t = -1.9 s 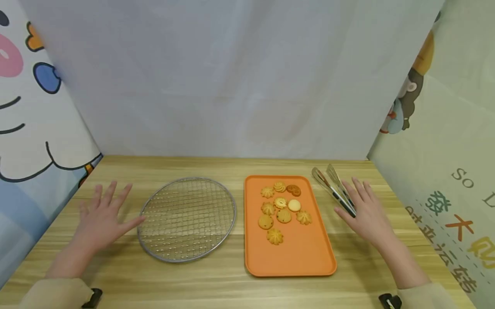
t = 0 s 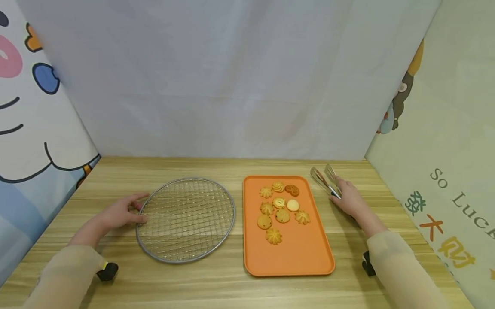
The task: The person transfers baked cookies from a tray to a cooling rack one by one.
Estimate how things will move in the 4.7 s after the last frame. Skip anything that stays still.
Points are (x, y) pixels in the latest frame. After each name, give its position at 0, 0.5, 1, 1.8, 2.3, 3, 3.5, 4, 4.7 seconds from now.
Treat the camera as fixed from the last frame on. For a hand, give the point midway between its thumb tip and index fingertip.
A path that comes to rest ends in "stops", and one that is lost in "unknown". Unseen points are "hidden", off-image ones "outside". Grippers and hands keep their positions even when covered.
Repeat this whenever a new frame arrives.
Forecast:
metal tongs: (329, 185) (329, 183) (329, 178) (327, 173) (324, 172) (316, 187) (312, 204) (307, 224) (299, 227)
right hand: (325, 184) (326, 183) (327, 182) (325, 177) (320, 176) (316, 190) (312, 205) (305, 221) (297, 222)

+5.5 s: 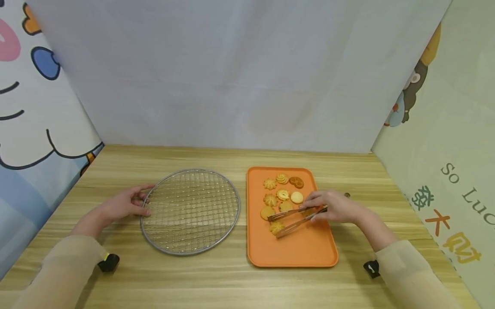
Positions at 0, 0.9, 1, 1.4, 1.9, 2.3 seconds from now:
metal tongs: (300, 218) (299, 214) (297, 212) (292, 202) (276, 188) (259, 181)
star-shaped golden cookie: (277, 227) (275, 224) (272, 222) (267, 212) (250, 198) (235, 189)
right hand: (299, 212) (299, 209) (298, 206) (293, 197) (278, 186) (263, 178)

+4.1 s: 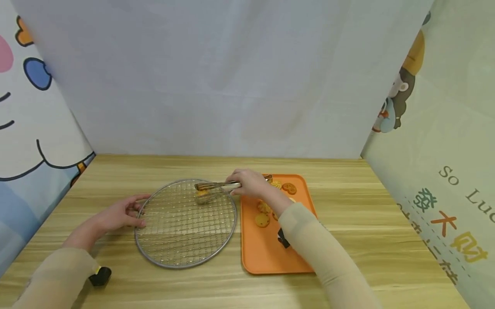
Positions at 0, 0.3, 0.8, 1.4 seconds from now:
metal tongs: (221, 189) (222, 189) (225, 184) (235, 176)
right hand: (226, 187) (227, 187) (231, 182) (240, 175)

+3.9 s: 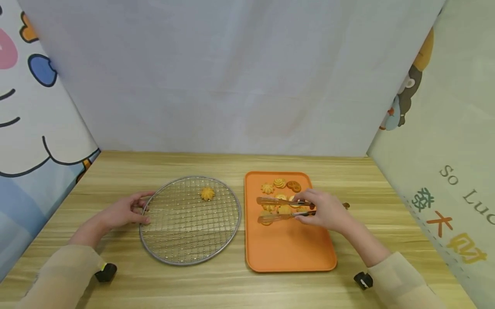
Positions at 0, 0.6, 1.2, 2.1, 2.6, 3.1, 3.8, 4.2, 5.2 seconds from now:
metal tongs: (288, 209) (287, 214) (287, 212) (287, 211) (286, 209) (278, 198) (257, 193) (247, 193) (242, 195)
round chocolate chip cookie: (265, 217) (265, 217) (265, 216) (264, 214) (263, 211) (256, 201) (235, 196) (226, 197) (223, 200)
right hand: (289, 208) (287, 211) (287, 209) (288, 208) (287, 206) (280, 197) (261, 191) (252, 191) (246, 192)

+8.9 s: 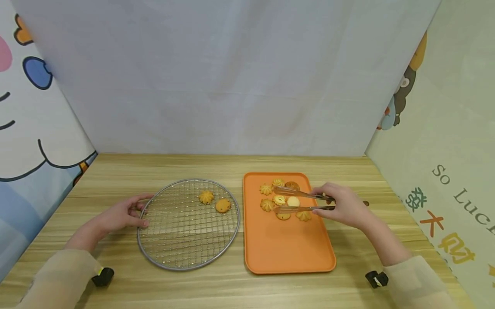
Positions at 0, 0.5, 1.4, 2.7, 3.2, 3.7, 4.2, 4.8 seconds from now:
metal tongs: (306, 201) (307, 207) (307, 209) (305, 209) (303, 205) (294, 197) (278, 192) (259, 197)
round chocolate chip cookie: (283, 213) (283, 213) (283, 213) (281, 213) (279, 208) (268, 201) (251, 198) (235, 202)
right hand: (305, 201) (306, 206) (305, 207) (304, 207) (303, 203) (294, 197) (280, 191) (262, 195)

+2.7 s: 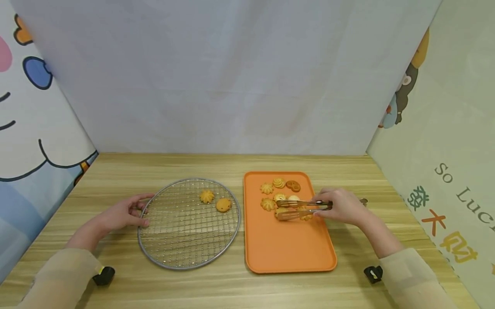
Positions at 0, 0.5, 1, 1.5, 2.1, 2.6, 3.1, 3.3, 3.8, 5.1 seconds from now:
metal tongs: (306, 209) (303, 204) (295, 196) (278, 191) (260, 196) (248, 202) (242, 207) (240, 209) (240, 211) (257, 199)
round chocolate chip cookie: (282, 212) (279, 207) (268, 200) (252, 197) (235, 202) (224, 207) (220, 213) (220, 216) stops
right hand: (305, 206) (304, 202) (295, 196) (280, 190) (263, 194) (252, 199) (247, 203) (246, 204) (246, 207) (259, 197)

